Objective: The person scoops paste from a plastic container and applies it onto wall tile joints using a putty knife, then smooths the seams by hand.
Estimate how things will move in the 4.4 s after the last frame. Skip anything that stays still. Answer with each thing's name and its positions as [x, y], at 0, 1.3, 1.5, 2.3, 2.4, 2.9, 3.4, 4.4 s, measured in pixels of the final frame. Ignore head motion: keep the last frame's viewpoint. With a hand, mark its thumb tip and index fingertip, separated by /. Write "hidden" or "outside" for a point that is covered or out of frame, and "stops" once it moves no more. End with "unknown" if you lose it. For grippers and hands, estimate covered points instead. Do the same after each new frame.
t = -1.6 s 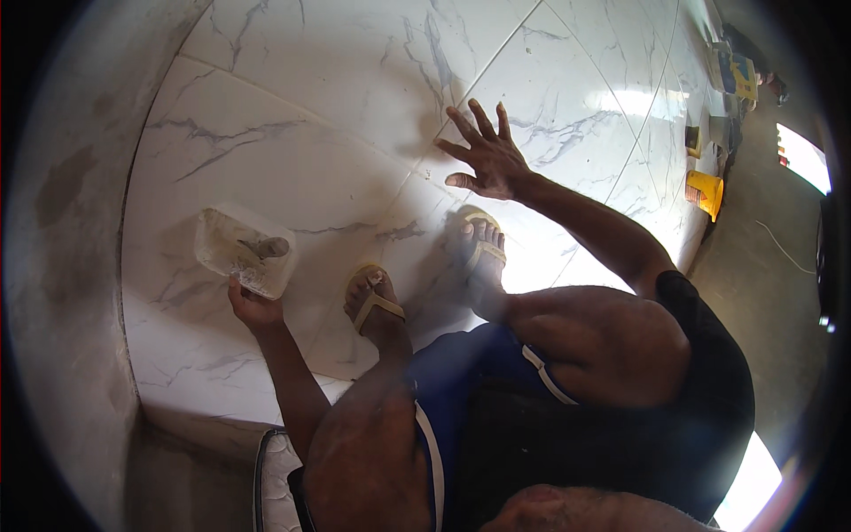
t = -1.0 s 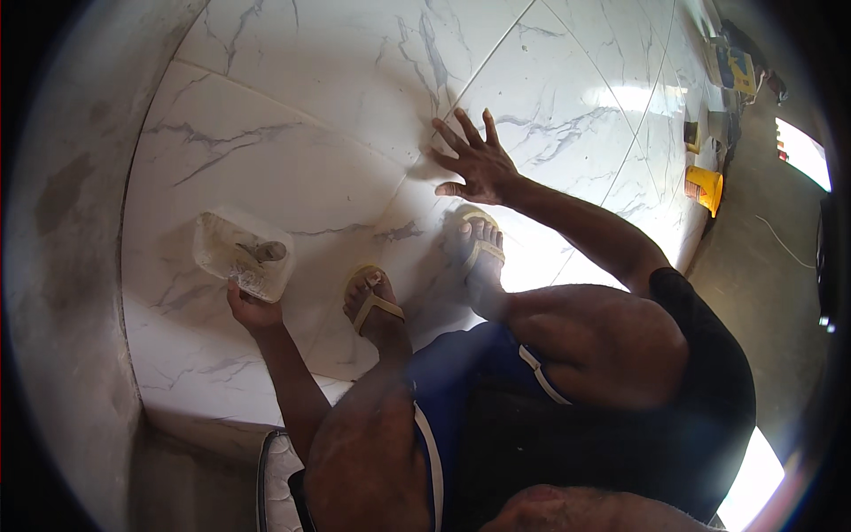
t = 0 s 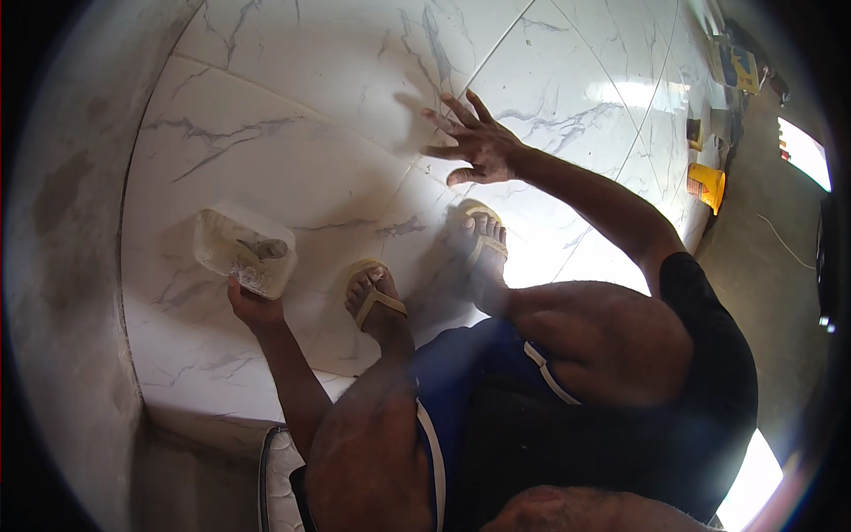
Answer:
right hand: [447, 188]/[421, 152] [456, 171]/[431, 132] [457, 174]/[435, 134] unknown

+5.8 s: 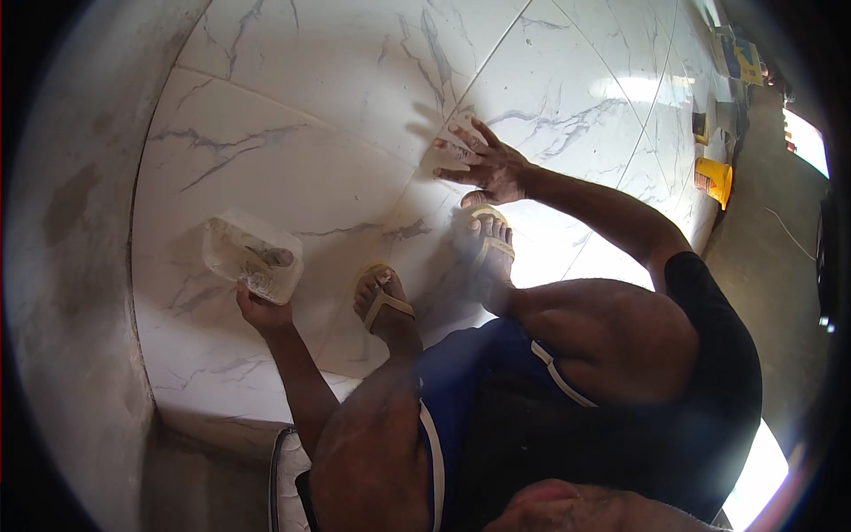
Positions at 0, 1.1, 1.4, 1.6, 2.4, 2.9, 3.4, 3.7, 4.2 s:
right hand: [465, 211]/[436, 176] [463, 176]/[438, 132] [456, 166]/[442, 114] [453, 174]/[444, 122] [451, 159]/[447, 118] [447, 165]/[451, 114] [445, 161]/[448, 110] [435, 151]/[436, 99] [467, 163]/[476, 116]

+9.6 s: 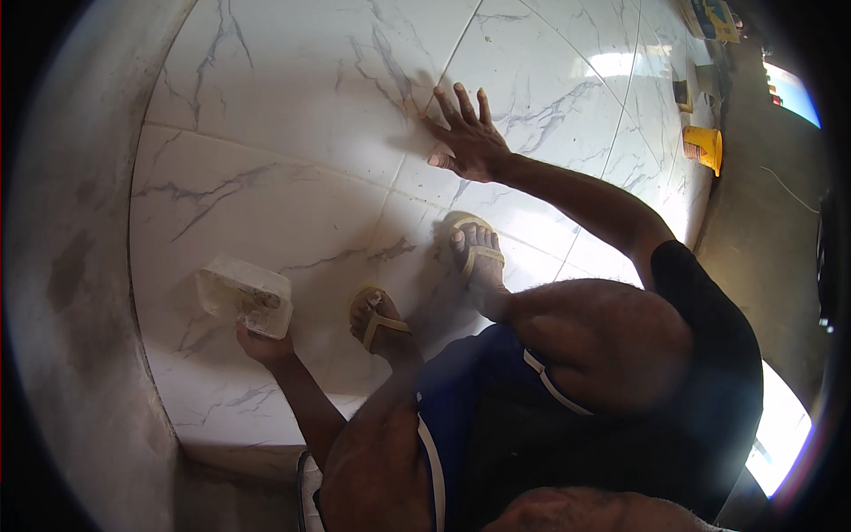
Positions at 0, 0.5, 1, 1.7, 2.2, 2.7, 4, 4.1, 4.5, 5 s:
right hand: [428, 165]/[420, 113] [433, 164]/[427, 114] [435, 162]/[426, 117] [441, 175]/[430, 129] unknown

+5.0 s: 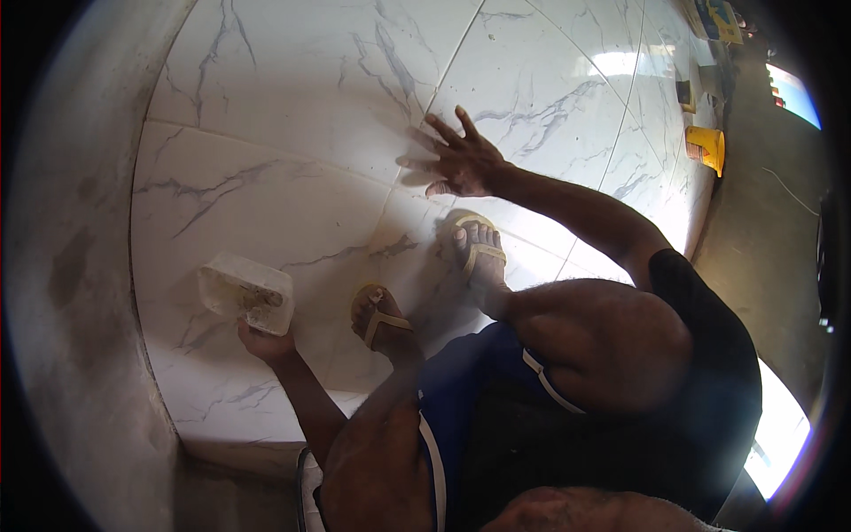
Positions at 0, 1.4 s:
right hand: [428, 196]/[402, 161] [432, 136]/[431, 97]

